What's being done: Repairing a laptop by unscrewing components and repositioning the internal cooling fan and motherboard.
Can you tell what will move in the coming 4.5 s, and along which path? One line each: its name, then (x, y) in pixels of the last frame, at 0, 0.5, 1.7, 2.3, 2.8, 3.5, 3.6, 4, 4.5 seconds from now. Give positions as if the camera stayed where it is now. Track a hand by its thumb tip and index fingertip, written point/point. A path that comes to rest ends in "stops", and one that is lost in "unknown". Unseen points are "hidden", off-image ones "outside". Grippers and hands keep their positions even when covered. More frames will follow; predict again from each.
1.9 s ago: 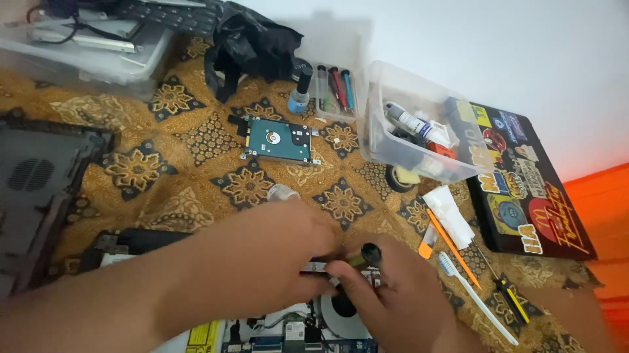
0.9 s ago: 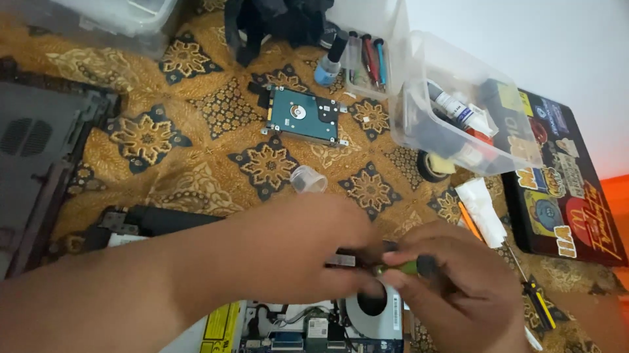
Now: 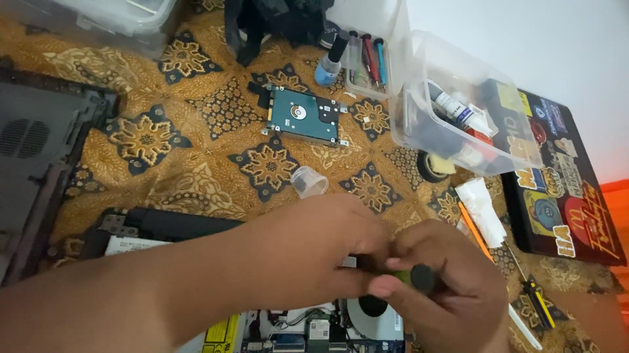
green precision screwdriver: (405, 277) (392, 263) (410, 275) (431, 255) (394, 224) (358, 213) (356, 213) (355, 211) (373, 208)
small clear plastic cup: (310, 182) (310, 182) (310, 182) (317, 183) (323, 184) (319, 188) stops
left hand: (378, 289)/(362, 284) (384, 283)/(346, 278) (385, 287)/(368, 285) (374, 216)/(379, 228) (320, 175)/(352, 174) (317, 161)/(351, 162) (314, 162)/(351, 162) (323, 157)/(352, 161) (321, 160)/(351, 161)
right hand: (380, 279)/(396, 271) (394, 274)/(389, 261) (387, 283)/(384, 269) (440, 248)/(426, 250) (399, 235)/(392, 224) (366, 229)/(357, 209) (364, 230)/(356, 208) (359, 231)/(352, 205) (381, 223)/(374, 201)

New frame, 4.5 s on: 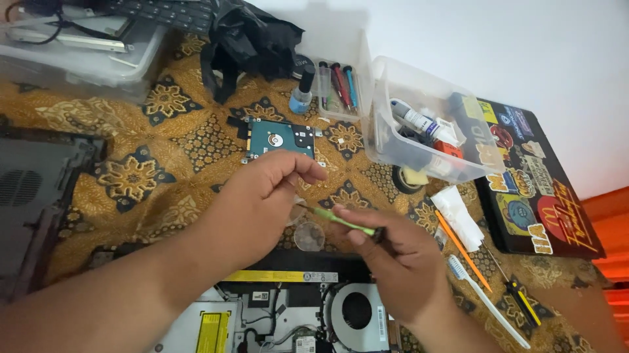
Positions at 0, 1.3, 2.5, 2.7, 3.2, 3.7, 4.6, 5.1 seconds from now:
green precision screwdriver: (344, 222) (387, 211) (416, 217) (426, 224) (418, 233) (421, 243) (503, 262) outside
small clear plastic cup: (296, 209) hidden hidden hidden hidden hidden hidden (286, 198)
left hand: (294, 182)/(323, 180) (295, 199)/(333, 194) (352, 252)/(350, 247) (352, 252)/(346, 249) (352, 258)/(335, 252) (354, 256)/(311, 257) (338, 324)/(357, 295) (331, 325)/(343, 292)
right hand: (352, 235)/(344, 215) (402, 212)/(388, 206) (441, 207)/(415, 208) (456, 216)/(434, 213) (449, 228)/(426, 223) (427, 244)/(422, 232) (487, 258)/(484, 248) outside/(463, 352)

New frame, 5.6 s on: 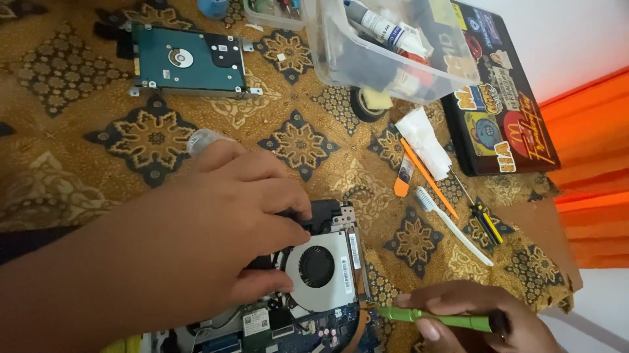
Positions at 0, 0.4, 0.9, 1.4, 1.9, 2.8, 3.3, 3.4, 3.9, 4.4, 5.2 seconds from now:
green precision screwdriver: (438, 319) (433, 317) (432, 323) (428, 319) (429, 324) (426, 326) (414, 308) (413, 302) (409, 298) (451, 315) outside
left hand: (287, 293)/(296, 255) (289, 293)/(297, 255) (288, 294)/(297, 255) (288, 295)/(297, 255) (287, 295)/(297, 256) (288, 297)/(296, 258) (283, 296)/(296, 257) (283, 296)/(297, 253) (287, 311)/(287, 251) (320, 325)/(317, 299) outside
right hand: (430, 328)/(424, 296) (426, 324)/(418, 295) (424, 327)/(410, 301) (421, 315)/(416, 297) (415, 314)/(404, 304) (402, 321)/(379, 300) (402, 303)/(406, 296) (402, 299)/(408, 294) (397, 303)/(401, 296) (445, 307)/(446, 304) outside

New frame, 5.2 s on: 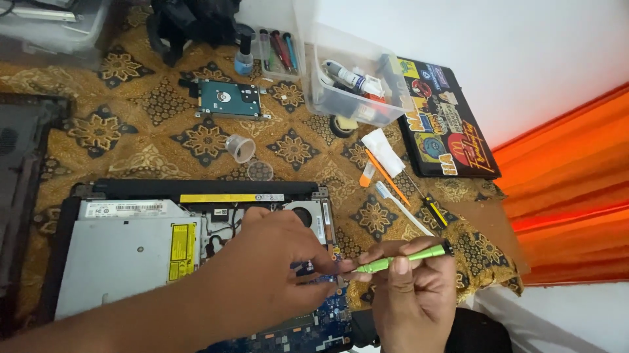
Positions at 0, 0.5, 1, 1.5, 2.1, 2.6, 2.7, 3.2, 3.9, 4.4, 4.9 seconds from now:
green precision screwdriver: (401, 259) (408, 274) (408, 284) (406, 266) (369, 240) (360, 238) (359, 238) (357, 238) (360, 236) (362, 234) (362, 288)
left hand: (337, 289)/(346, 279) (343, 275)/(318, 298) (340, 277)/(313, 300) (339, 284)/(337, 254) (302, 251)/(304, 244) stops
right hand: (400, 256)/(401, 251) (405, 270)/(410, 268) (403, 279)/(411, 277) (404, 263)/(406, 257) (362, 240)/(368, 235) (353, 238)/(357, 233) (352, 237)/(356, 234) (350, 238)/(353, 234) (352, 239)/(356, 233) (355, 234)/(358, 230) (356, 283)/(363, 283)

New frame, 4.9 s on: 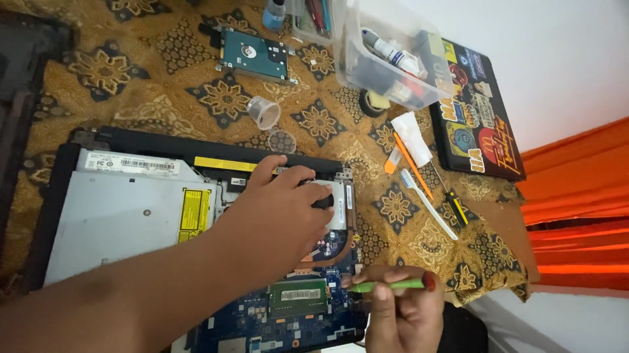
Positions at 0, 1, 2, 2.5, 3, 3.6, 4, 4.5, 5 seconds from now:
green precision screwdriver: (389, 285) (375, 292) (371, 293) (369, 295) (377, 308) (371, 297) (372, 305) stops
left hand: (321, 232)/(322, 225) (320, 234)/(323, 224) (319, 234)/(321, 224) (314, 238)/(320, 224) (377, 352)/(366, 332) (368, 300)/(347, 300) (352, 303)/(332, 317) (347, 303)/(318, 316) (336, 290)/(320, 316)
right hand: (383, 279)/(389, 279) (368, 287)/(370, 285) (366, 291)/(366, 285) (363, 297)/(365, 287) (363, 307)/(363, 304) (378, 303)/(377, 283) (359, 307)/(370, 297) (357, 304)/(364, 298) (342, 296)/(380, 320)

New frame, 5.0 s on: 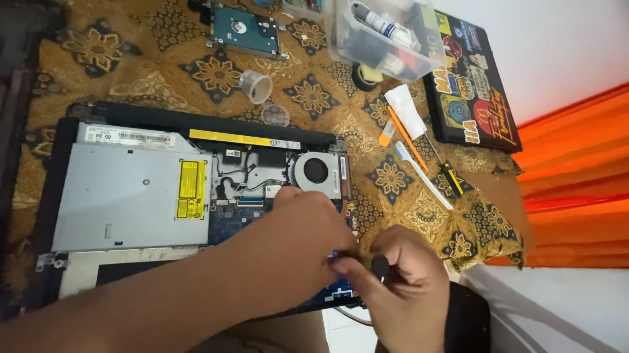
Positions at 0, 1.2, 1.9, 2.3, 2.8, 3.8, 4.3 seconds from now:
green precision screwdriver: (368, 264) (391, 108) (308, 83) (299, 88) (306, 85) (308, 83) (330, 87)
small clear plastic cup: (255, 86) (255, 86) (260, 91) (260, 98) (261, 97) (263, 94) (263, 82)
left hand: (332, 255)/(318, 278) (199, 114)/(219, 109) (254, 96)/(268, 79) (248, 101)/(271, 84) (248, 103)/(274, 85) (250, 103)/(272, 82) (271, 110)/(272, 94)
right hand: (338, 258)/(374, 278) (408, 105)/(405, 106) (310, 83)/(312, 84) (301, 87)/(300, 89) (309, 83)/(312, 84) (316, 77)/(318, 81) (345, 77)/(347, 80)

